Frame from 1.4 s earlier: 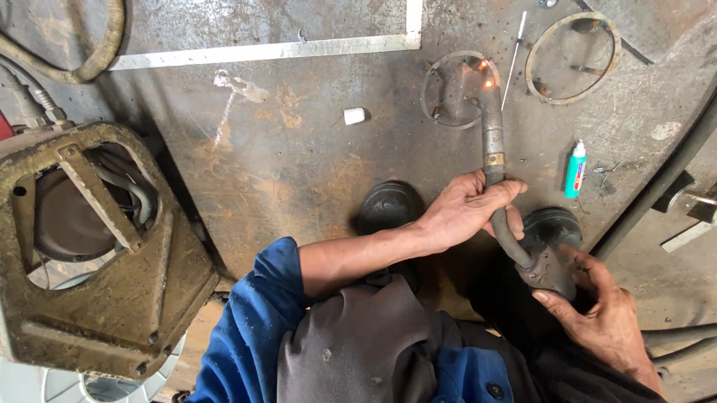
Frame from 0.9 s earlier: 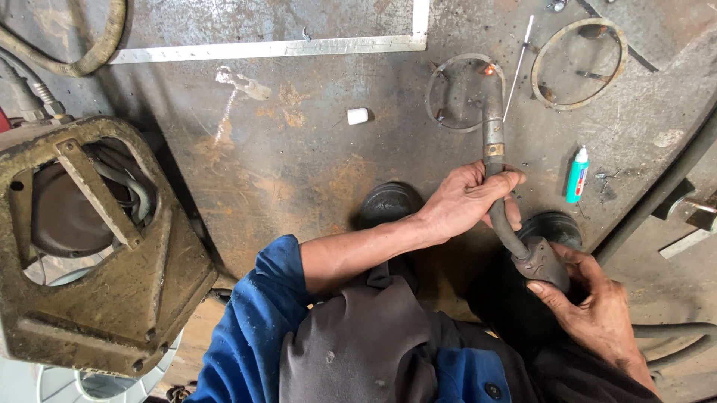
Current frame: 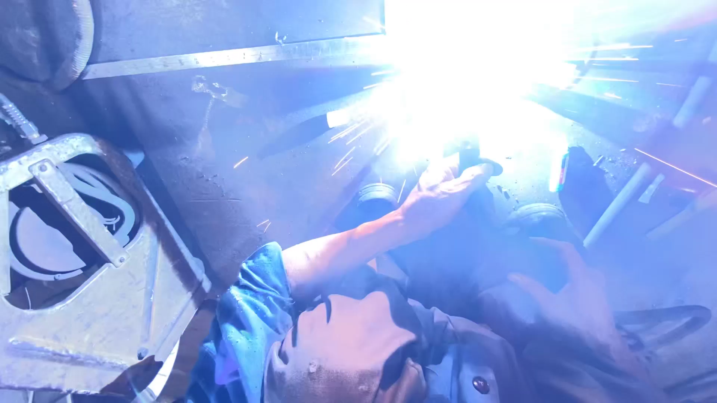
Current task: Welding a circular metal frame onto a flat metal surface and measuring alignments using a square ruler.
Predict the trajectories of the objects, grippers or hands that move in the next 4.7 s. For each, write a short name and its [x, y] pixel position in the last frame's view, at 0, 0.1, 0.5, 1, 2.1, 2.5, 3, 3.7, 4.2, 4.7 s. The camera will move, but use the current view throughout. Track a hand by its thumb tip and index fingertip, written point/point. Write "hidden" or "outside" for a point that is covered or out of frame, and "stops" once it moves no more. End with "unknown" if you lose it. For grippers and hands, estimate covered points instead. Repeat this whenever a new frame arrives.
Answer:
welding torch with curved neck: [477, 199] [476, 197] [471, 199] [475, 201] [500, 194] [491, 191] [455, 204] [506, 206] [481, 196] [485, 193]
circular metal ring frame: [436, 87] [436, 87] [436, 87] [436, 87] [435, 64] [468, 59] stops
left hand: [483, 173]/[488, 172] [483, 172]/[492, 169] [486, 173]/[499, 179] [489, 175]/[499, 183] [504, 159]/[508, 179] [494, 158]/[497, 180] [469, 237]/[463, 256] [501, 187]/[507, 194] [494, 170]/[505, 174] [501, 164]/[513, 170]
right hand: [512, 277]/[534, 241] [511, 277]/[533, 237] [511, 281]/[537, 235] [517, 282]/[542, 237] [535, 264]/[558, 224] [529, 263]/[556, 224] [508, 266]/[528, 223] [536, 283]/[564, 233] [513, 272]/[546, 226] [512, 273]/[545, 231]

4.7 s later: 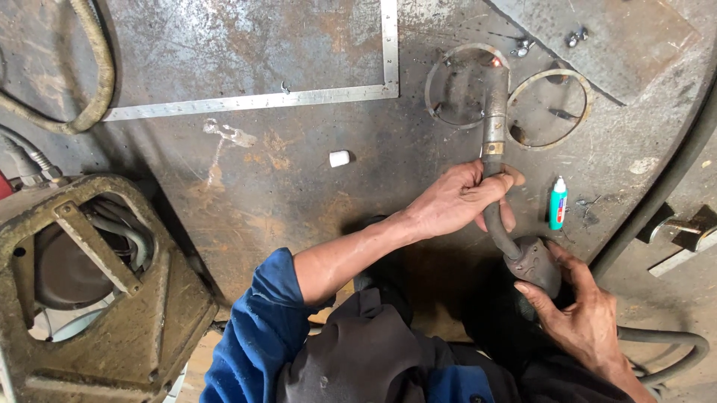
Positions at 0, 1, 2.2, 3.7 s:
welding torch with curved neck: [492, 207] [492, 207] [491, 204] [522, 208]
left hand: [505, 180]/[519, 185] [509, 175]/[524, 180] [514, 172]/[526, 177] [538, 180]/[541, 199]
right hand: [520, 288]/[555, 246] [520, 292]/[558, 254] [516, 294]/[557, 246] [547, 274]/[578, 249]

